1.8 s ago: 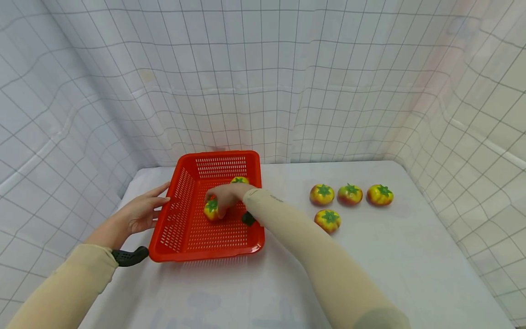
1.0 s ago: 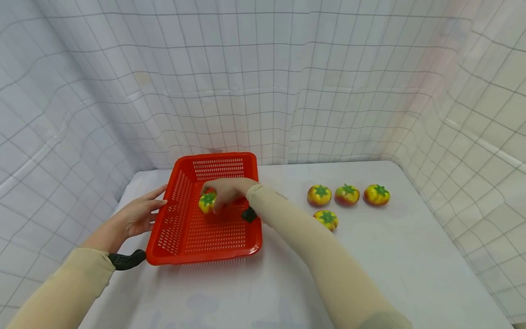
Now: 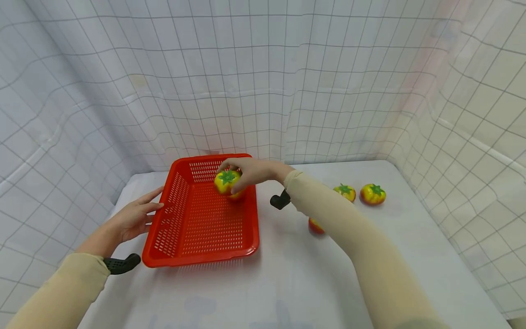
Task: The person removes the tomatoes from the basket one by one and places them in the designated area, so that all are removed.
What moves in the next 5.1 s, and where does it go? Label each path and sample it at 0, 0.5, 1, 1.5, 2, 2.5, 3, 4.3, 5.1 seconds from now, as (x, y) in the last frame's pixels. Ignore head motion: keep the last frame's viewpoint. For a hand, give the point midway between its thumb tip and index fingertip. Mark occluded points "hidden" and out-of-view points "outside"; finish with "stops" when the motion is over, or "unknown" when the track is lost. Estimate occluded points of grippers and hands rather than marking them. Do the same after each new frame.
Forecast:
yellow-red tomato: (227, 183) (244, 181) (271, 182) (296, 185) (315, 187) (327, 190) (342, 195) (354, 217) (353, 221)
right hand: (218, 184) (234, 182) (260, 182) (285, 186) (304, 187) (317, 189) (330, 196) (343, 216) (343, 220)

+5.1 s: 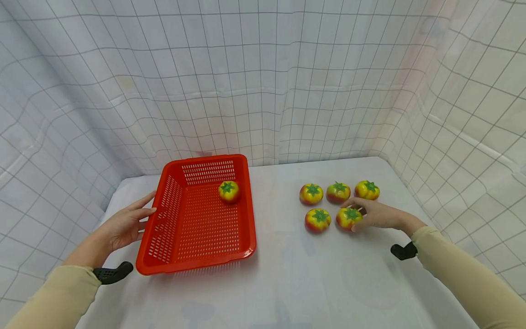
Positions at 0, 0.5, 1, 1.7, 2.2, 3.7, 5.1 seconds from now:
right hand: (339, 218) (339, 219) (338, 218) (339, 217) (339, 218) (357, 215) (279, 187)

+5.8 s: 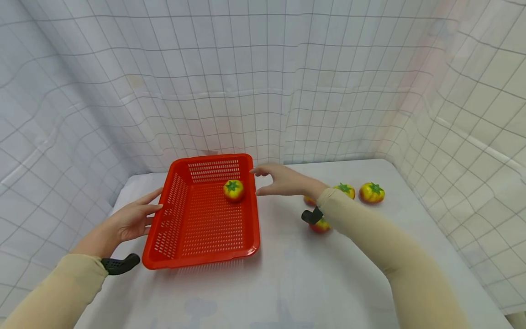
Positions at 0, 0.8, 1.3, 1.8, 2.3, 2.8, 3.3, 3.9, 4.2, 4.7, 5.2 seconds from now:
yellow-red tomato: (233, 190) (233, 190) (233, 190) (234, 190) (233, 191) (230, 199) (229, 201) (227, 198) (226, 193) (226, 185) (232, 182)
right hand: (245, 183) (222, 182) (219, 184) (221, 188) (225, 194) (220, 202) (219, 204) (217, 201) (217, 197) (216, 188) (223, 186)

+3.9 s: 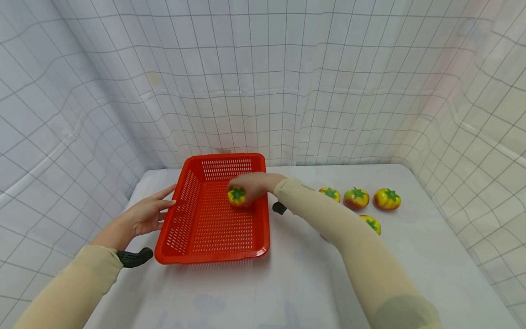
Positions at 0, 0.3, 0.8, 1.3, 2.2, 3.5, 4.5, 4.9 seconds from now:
yellow-red tomato: (238, 196) (237, 191) (238, 183) (244, 181) (258, 184) (299, 192) (337, 197) (357, 200)
right hand: (228, 199) (228, 195) (228, 186) (234, 185) (248, 187) (289, 193) (326, 197) (346, 199)

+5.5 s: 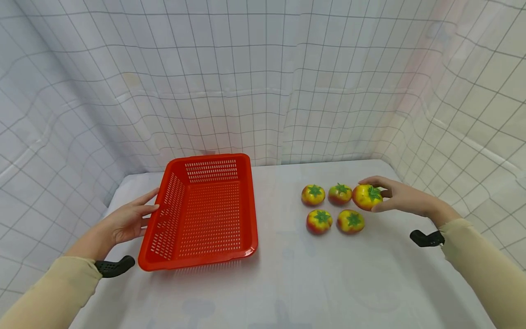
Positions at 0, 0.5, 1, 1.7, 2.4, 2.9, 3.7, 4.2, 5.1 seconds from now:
yellow-red tomato: (367, 197) (380, 204) (384, 212) (383, 218) stops
right hand: (357, 197) (370, 204) (376, 212) (375, 217) stops

